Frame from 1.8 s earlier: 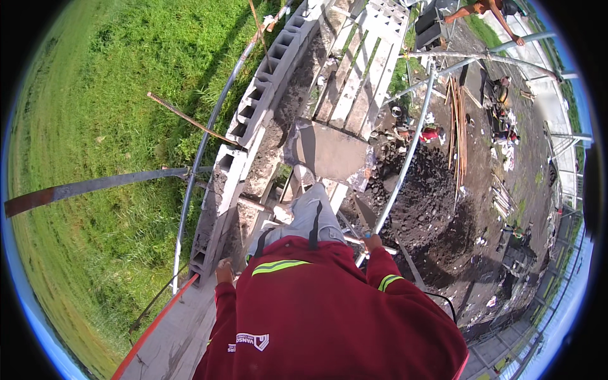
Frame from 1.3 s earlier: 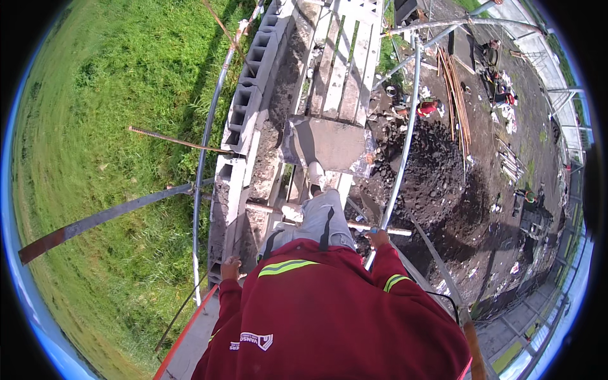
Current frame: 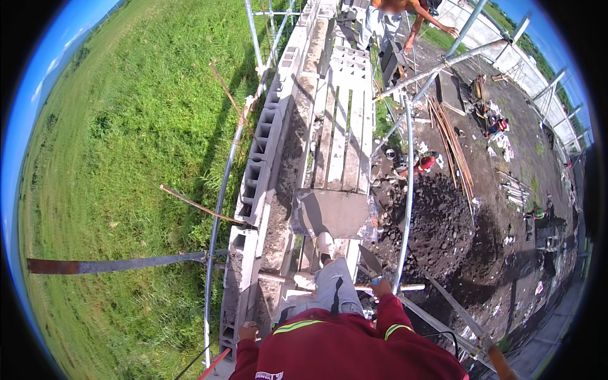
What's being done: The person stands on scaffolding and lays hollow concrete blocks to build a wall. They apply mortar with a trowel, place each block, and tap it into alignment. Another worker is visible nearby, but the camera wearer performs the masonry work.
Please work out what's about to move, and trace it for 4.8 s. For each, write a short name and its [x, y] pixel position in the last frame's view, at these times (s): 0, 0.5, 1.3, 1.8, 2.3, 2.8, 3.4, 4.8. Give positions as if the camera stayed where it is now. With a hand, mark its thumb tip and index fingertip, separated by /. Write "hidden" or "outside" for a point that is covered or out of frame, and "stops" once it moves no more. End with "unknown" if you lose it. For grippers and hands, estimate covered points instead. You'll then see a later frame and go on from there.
trowel with blue handle: [372, 267] [382, 281] [396, 270] [402, 253] [394, 251] [395, 259] [389, 255] [387, 260]
left hand: [257, 330]/[254, 320] [256, 303]/[252, 298] [270, 264]/[265, 264] [271, 283]/[271, 284] [270, 292]/[271, 290] [275, 296]/[276, 295] [273, 306]/[274, 304] [268, 311]/[267, 309]
right hand: [368, 286]/[373, 290] [372, 294]/[376, 298] [386, 285]/[391, 288] [394, 271]/[398, 278] [389, 273]/[395, 277] [390, 278]/[397, 282] [386, 275]/[392, 278] [380, 282]/[390, 279]

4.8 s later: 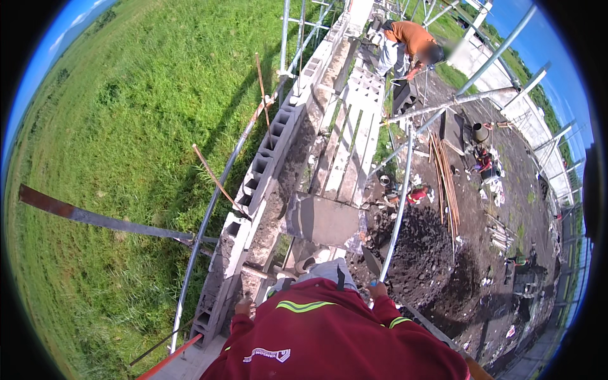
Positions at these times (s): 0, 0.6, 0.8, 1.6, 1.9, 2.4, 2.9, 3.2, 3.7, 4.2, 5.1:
trowel with blue handle: [373, 268] [369, 270] [367, 268] [365, 276] [367, 278] [380, 261] [393, 276] [401, 268] [417, 176] [409, 148] [407, 124]
left hand: [252, 299]/[251, 297] [251, 302]/[251, 300] [252, 305]/[252, 304] [246, 300]/[247, 297] [245, 300]/[246, 298] [261, 272]/[263, 272] [289, 219]/[292, 216] [293, 217]/[293, 217] [318, 116]/[319, 116] [312, 120]/[312, 120] [319, 87]/[318, 89]
right hand: [365, 287]/[374, 286] [363, 288]/[372, 290] [360, 287]/[371, 285] [357, 293]/[367, 295] [357, 294]/[366, 297] [370, 273]/[373, 278] [376, 282]/[378, 287] [381, 267]/[382, 272] [407, 179]/[408, 182] [399, 154]/[401, 156] [397, 124]/[398, 126]

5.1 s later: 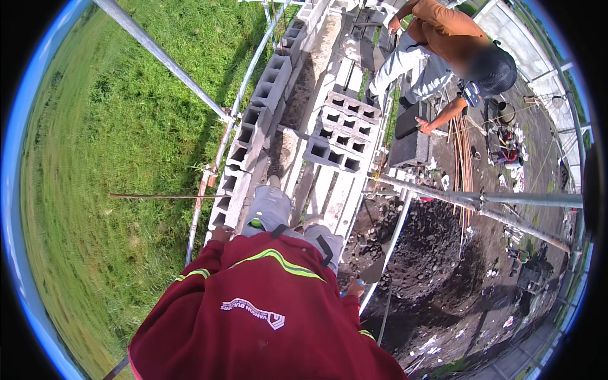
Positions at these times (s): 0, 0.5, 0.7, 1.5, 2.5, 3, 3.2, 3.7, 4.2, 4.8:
trowel with blue handle: [369, 275] [372, 257] [374, 249] [378, 215] [349, 15] outside outside [340, 24] [326, 16] [332, 4]
left hand: [233, 233]/[233, 230] [243, 163]/[246, 161] [247, 131]/[251, 129] [242, 162]/[238, 161] [276, 37]/[271, 36] [271, 31]/[267, 37] [263, 41]/[261, 48] [313, 5]/[312, 11] [322, 28]/[319, 32] [321, 28]/[316, 33]
right hand: [352, 276]/[352, 280] [332, 261]/[329, 265] [327, 248]/[323, 252] [360, 220]/[361, 226] [334, 19]/[341, 24] outside outside [337, 24]/[336, 26] [324, 16]/[323, 17] [330, 4]/[330, 6]

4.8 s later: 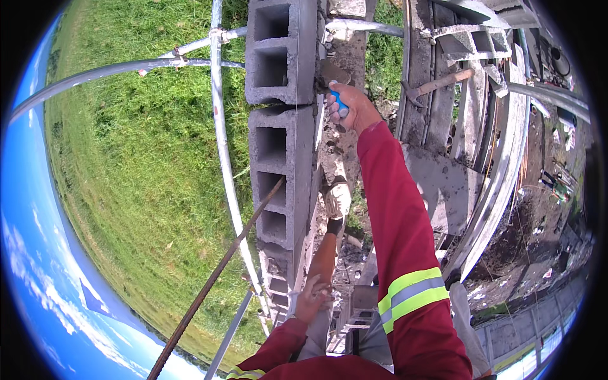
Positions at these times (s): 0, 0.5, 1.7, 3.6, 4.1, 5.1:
trowel with blue handle: [333, 81] [335, 93] [406, 77] [353, 261] [345, 268] [294, 264]
left hand: [324, 292]/[318, 276] [325, 289]/[318, 274] [336, 276]/[327, 264] [349, 325]/[353, 315] [335, 327]/[338, 319] [360, 340]/[359, 333]
right hand: [329, 85]/[331, 94] [331, 106]/[331, 115] [368, 161]/[374, 157] [388, 299]/[394, 290] [389, 310]/[395, 294] [350, 303]/[353, 283]

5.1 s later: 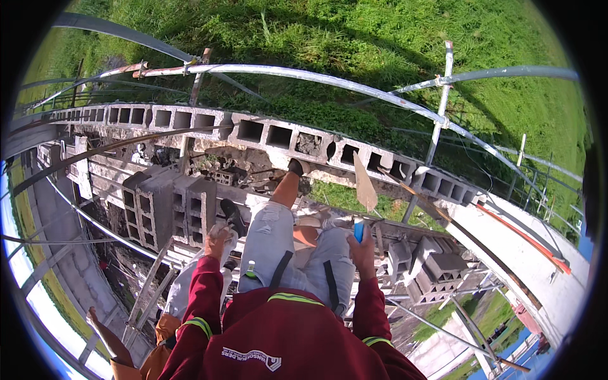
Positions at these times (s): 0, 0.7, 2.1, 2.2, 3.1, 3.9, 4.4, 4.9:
trowel with blue handle: [364, 195] [331, 113] [214, 90] [209, 80] [290, 145] [305, 115] [308, 123] [288, 120]
left hand: [227, 230]/[228, 224] [272, 200]/[255, 184] [274, 195]/[253, 190] [275, 195]/[254, 189] [284, 202]/[264, 195] [277, 198]/[258, 193] [268, 193]/[250, 193] [268, 193]/[250, 191]
right hand: [349, 235]/[356, 232] [347, 134]/[352, 131] [232, 91]/[238, 89] [233, 83]/[239, 81] [307, 172]/[312, 161] [318, 111]/[321, 108] [317, 116]/[320, 115] [302, 114]/[304, 115]

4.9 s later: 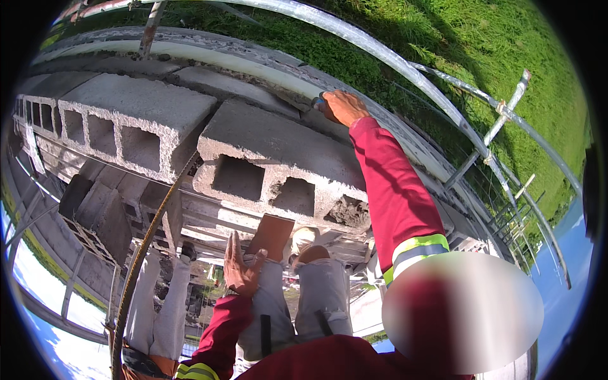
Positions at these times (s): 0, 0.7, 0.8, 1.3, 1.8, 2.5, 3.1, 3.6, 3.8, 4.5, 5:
trowel with blue handle: [304, 103] [422, 171] [408, 162] [413, 164] [385, 135] [230, 107] [390, 326] [343, 331] [324, 332] [280, 319] [321, 332]
left hand: [264, 253]/[233, 233] [250, 250]/[221, 228] [250, 251]/[221, 228] [247, 250]/[218, 227] [249, 249]/[219, 226] [259, 242]/[232, 220] [265, 255]/[253, 254] [415, 375]/[460, 372] outside outside [304, 325]/[279, 294]
right hand: [332, 101]/[332, 101] [436, 170]/[436, 170] [422, 160]/[423, 160] [425, 155]/[425, 154] [399, 134]/[401, 133] [294, 188]/[317, 170] [382, 341]/[387, 334] [343, 336]/[340, 331] [325, 337]/[321, 332] [292, 323]/[285, 319] [329, 333]/[324, 331]

